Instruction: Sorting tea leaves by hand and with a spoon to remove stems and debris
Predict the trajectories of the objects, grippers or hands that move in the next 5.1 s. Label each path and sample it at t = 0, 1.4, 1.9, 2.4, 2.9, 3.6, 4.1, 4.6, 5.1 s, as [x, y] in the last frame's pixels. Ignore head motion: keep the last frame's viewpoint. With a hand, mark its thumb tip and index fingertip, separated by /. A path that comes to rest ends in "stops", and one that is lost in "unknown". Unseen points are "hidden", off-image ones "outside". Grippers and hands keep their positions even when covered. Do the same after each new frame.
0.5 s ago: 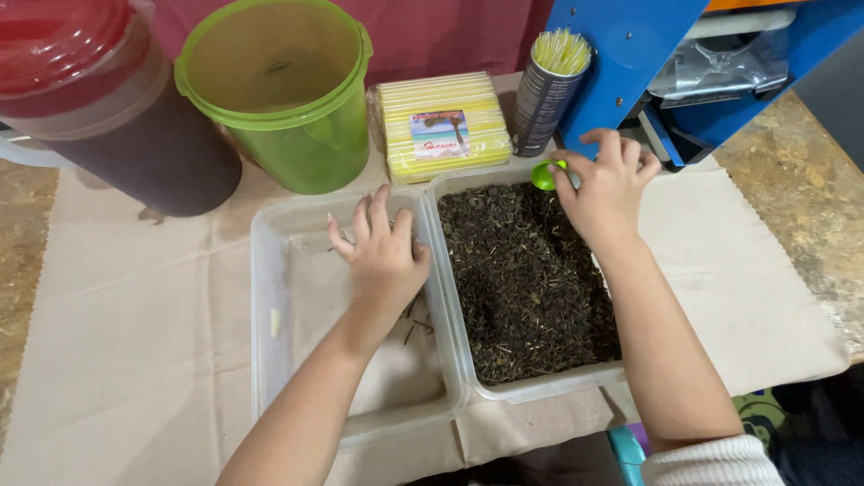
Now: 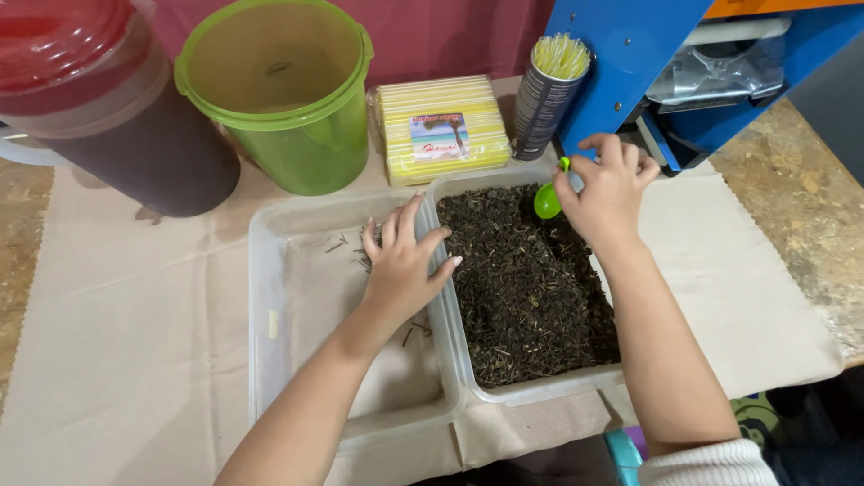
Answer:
green plastic spoon: [552, 193] [538, 193] [535, 199] [506, 223] [506, 215] [544, 177] [532, 206] [530, 205] [515, 213]
left hand: [453, 262]/[445, 237] [454, 261]/[445, 238] [453, 261]/[446, 239] [472, 270]/[471, 249] [480, 268]/[474, 262] [407, 237]/[405, 232] [426, 244]/[424, 234] [428, 244]/[425, 233] [457, 259]/[459, 239]
right hand: [562, 171]/[572, 175] [547, 173]/[551, 179] [548, 172]/[547, 180] [517, 185]/[514, 191] [519, 181]/[517, 184] [556, 172]/[559, 170] [549, 188]/[560, 191] [549, 183]/[558, 189] [533, 184]/[534, 186]

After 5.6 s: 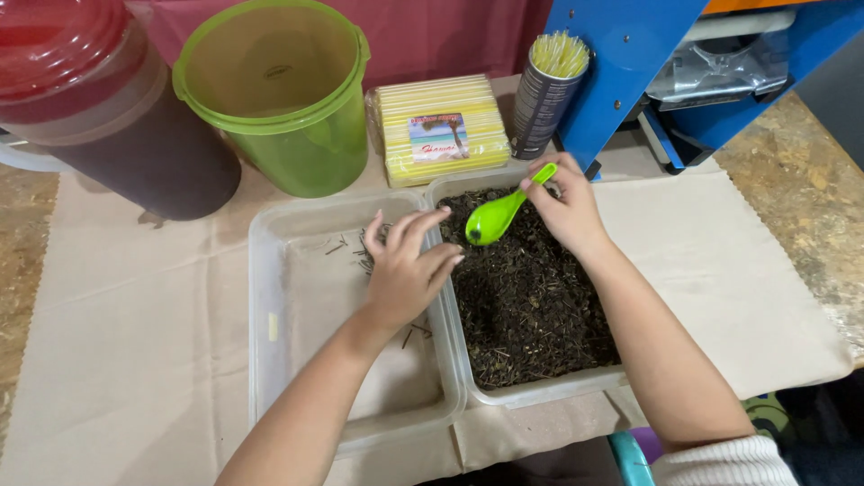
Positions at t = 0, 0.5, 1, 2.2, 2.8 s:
green plastic spoon: [506, 208] [521, 178] [560, 205] [529, 203] [501, 230]
left hand: [462, 256]/[455, 254] [413, 245]/[414, 238] [425, 247]/[423, 240] [449, 260]/[451, 252] [471, 277]/[479, 268]
right hand: [525, 183]/[526, 186] [534, 181]/[533, 173] [567, 173]/[579, 178] [547, 173]/[550, 179] [509, 192]/[504, 195]

